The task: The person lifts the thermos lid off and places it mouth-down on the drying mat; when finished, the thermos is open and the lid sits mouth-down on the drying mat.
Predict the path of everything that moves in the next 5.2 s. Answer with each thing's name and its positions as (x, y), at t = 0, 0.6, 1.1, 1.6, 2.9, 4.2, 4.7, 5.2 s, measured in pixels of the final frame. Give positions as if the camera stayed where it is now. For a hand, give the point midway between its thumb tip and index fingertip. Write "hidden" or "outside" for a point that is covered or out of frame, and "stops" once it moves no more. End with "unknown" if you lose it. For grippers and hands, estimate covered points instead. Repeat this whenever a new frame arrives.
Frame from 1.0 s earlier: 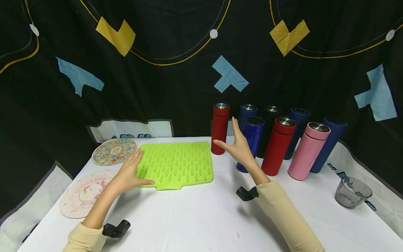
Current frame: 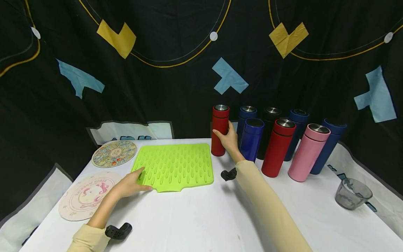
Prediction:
red thermos body: (219, 134) (218, 138) (220, 149) (220, 160) (219, 166) stops
red thermos lid with steel top: (220, 110) (217, 112) (215, 120) (200, 146) (192, 161) (191, 156) stops
left hand: (144, 176) (144, 177) (163, 156) (192, 151) (193, 163) (191, 156) (191, 159) (191, 154)
right hand: (216, 124) (212, 126) (214, 137) (208, 157) (205, 166) (206, 163) stops

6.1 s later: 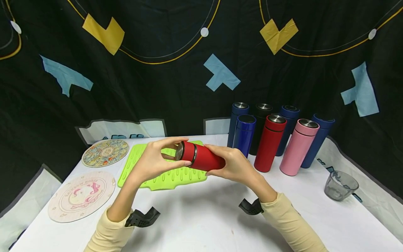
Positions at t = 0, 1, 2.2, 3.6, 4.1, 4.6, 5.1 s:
red thermos body: (210, 160) (211, 159) (217, 157) (209, 134) (212, 130) stops
red thermos lid with steel top: (185, 152) (185, 153) (163, 141) (141, 147) (140, 148) stops
left hand: (184, 151) (183, 153) (159, 137) (138, 145) (137, 147) (137, 148) (134, 148)
right hand: (200, 161) (202, 160) (207, 151) (205, 124) (208, 120) stops

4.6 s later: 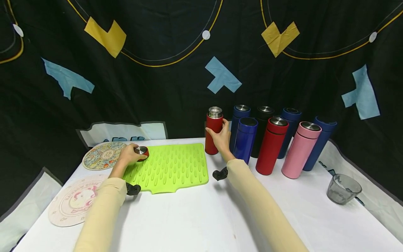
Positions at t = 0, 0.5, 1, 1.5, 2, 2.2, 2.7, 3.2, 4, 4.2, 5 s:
glossy blue thermos body: (244, 145) (244, 145) (244, 145) (244, 145) (244, 145) (244, 145) (244, 149) (245, 149) (243, 146) (238, 146) (220, 156)
glossy blue thermos lid with black top: (248, 124) (248, 124) (248, 124) (248, 124) (248, 124) (248, 124) (248, 124) (248, 125) (237, 119) (226, 123) (194, 151)
left hand: (138, 151) (135, 150) (137, 154) (146, 174) (146, 180) (146, 180) (146, 180) (146, 179) (177, 153) (181, 144) (192, 153)
right hand: (209, 123) (209, 125) (210, 128) (226, 130) (243, 125) (245, 126) (241, 134) (240, 136) (232, 131) (226, 134) (203, 155)

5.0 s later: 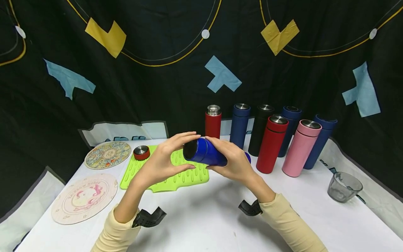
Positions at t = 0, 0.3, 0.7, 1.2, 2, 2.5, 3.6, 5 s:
glossy blue thermos lid with black top: (194, 150) (192, 153) (192, 153) (190, 152) (187, 153) (187, 150) (183, 153) (188, 152)
left hand: (192, 152) (191, 154) (190, 154) (186, 154) (184, 154) (185, 148) (183, 154) (184, 149)

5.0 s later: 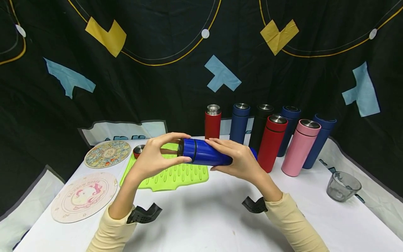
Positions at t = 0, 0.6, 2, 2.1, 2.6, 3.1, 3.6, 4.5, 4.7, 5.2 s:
glossy blue thermos body: (216, 153) (217, 160) (217, 160) (217, 160) (214, 156) (216, 160) (213, 156) (220, 151) (222, 149) (218, 143)
glossy blue thermos lid with black top: (187, 150) (189, 155) (187, 152) (187, 154) (188, 149) (188, 155) (182, 148) (169, 142) stops
left hand: (184, 148) (187, 157) (184, 153) (184, 154) (184, 149) (186, 156) (181, 149) (167, 143) stops
right hand: (205, 156) (207, 160) (207, 158) (206, 159) (205, 157) (205, 160) (205, 157) (212, 145) (214, 141) (214, 135)

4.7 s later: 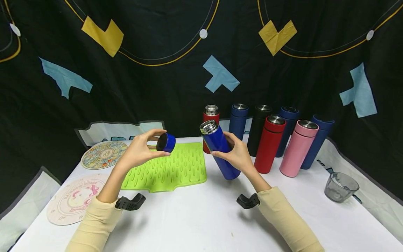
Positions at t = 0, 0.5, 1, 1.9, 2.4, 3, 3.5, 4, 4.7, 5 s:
glossy blue thermos body: (220, 150) (216, 144) stops
glossy blue thermos lid with black top: (166, 143) (164, 143) (159, 145) (159, 149) stops
left hand: (163, 143) (162, 142) (158, 144) (157, 148) (157, 148) (159, 155) (157, 174) (153, 182) stops
right hand: (213, 142) (212, 135) (211, 135) (211, 135) (211, 135) (217, 138) (232, 140) (262, 129) (269, 135) (266, 137)

